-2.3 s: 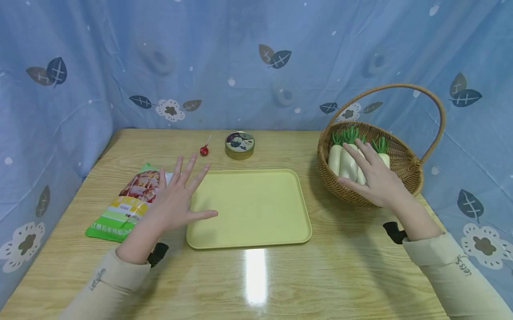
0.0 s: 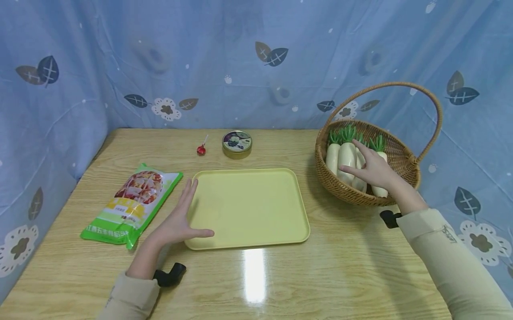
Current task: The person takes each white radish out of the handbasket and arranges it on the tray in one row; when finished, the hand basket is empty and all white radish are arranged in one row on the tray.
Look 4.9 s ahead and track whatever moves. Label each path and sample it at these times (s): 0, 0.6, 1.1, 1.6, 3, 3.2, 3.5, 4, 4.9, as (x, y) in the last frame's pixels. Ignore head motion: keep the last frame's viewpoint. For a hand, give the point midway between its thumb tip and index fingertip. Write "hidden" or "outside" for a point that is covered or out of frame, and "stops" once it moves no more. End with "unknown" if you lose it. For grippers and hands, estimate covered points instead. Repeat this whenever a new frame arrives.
white radish with green top: (346, 160) (346, 160) (346, 160) (346, 161) (360, 156) (362, 155) (363, 155) (359, 157) (340, 171)
right hand: (349, 152) (344, 153) (343, 155) (344, 155) (362, 144) (364, 143) (367, 142) (362, 144) (342, 158)

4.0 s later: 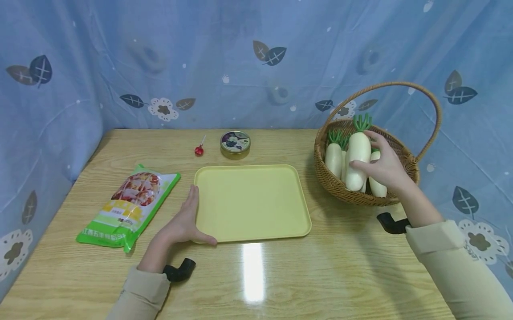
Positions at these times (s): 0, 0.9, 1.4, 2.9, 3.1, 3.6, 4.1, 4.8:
white radish with green top: (358, 157) (340, 171) (321, 180) (275, 195) (270, 197) (259, 199) (245, 204) (233, 206)
right hand: (361, 144) (341, 158) (322, 167) (276, 185) (269, 187) (257, 189) (242, 194) (230, 196)

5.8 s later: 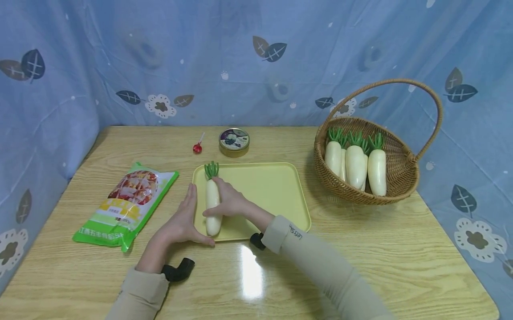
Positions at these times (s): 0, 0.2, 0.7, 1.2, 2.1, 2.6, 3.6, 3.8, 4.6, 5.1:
right hand: (209, 195) (204, 195) (198, 196) (200, 195) (210, 196) (223, 194) (260, 183) (269, 179) (305, 169) (320, 162)

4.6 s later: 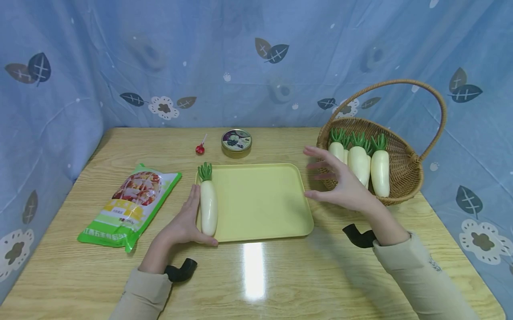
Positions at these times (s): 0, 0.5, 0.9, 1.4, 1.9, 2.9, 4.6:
right hand: (308, 170) (322, 163) (336, 157) (347, 154) (358, 150) (363, 149) (353, 159)

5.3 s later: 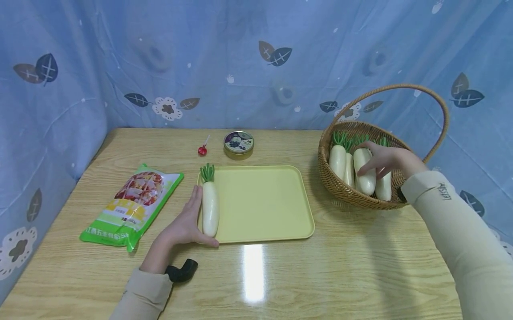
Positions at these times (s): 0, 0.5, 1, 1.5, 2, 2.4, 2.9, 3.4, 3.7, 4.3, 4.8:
white radish with green top: (365, 168) (369, 160) (370, 160) (368, 166) (364, 172) (356, 178) (337, 186) (319, 191) (310, 193) (287, 199) (271, 205)
right hand: (360, 159) (364, 150) (367, 147) (367, 152) (363, 158) (354, 165) (336, 171) (316, 178) (308, 181) (284, 188) (267, 194)

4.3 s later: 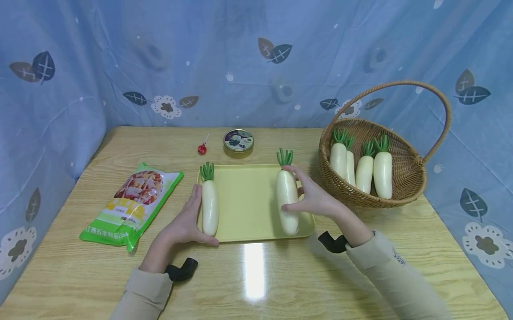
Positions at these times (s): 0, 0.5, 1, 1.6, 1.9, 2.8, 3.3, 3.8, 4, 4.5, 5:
white radish with green top: (287, 198) (271, 204) (258, 206) (248, 208) (245, 207) (231, 206) stops
right hand: (284, 187) (267, 193) (255, 196) (244, 199) (241, 197) (225, 195) (225, 192) (228, 188) (230, 188) (237, 186) (246, 182)

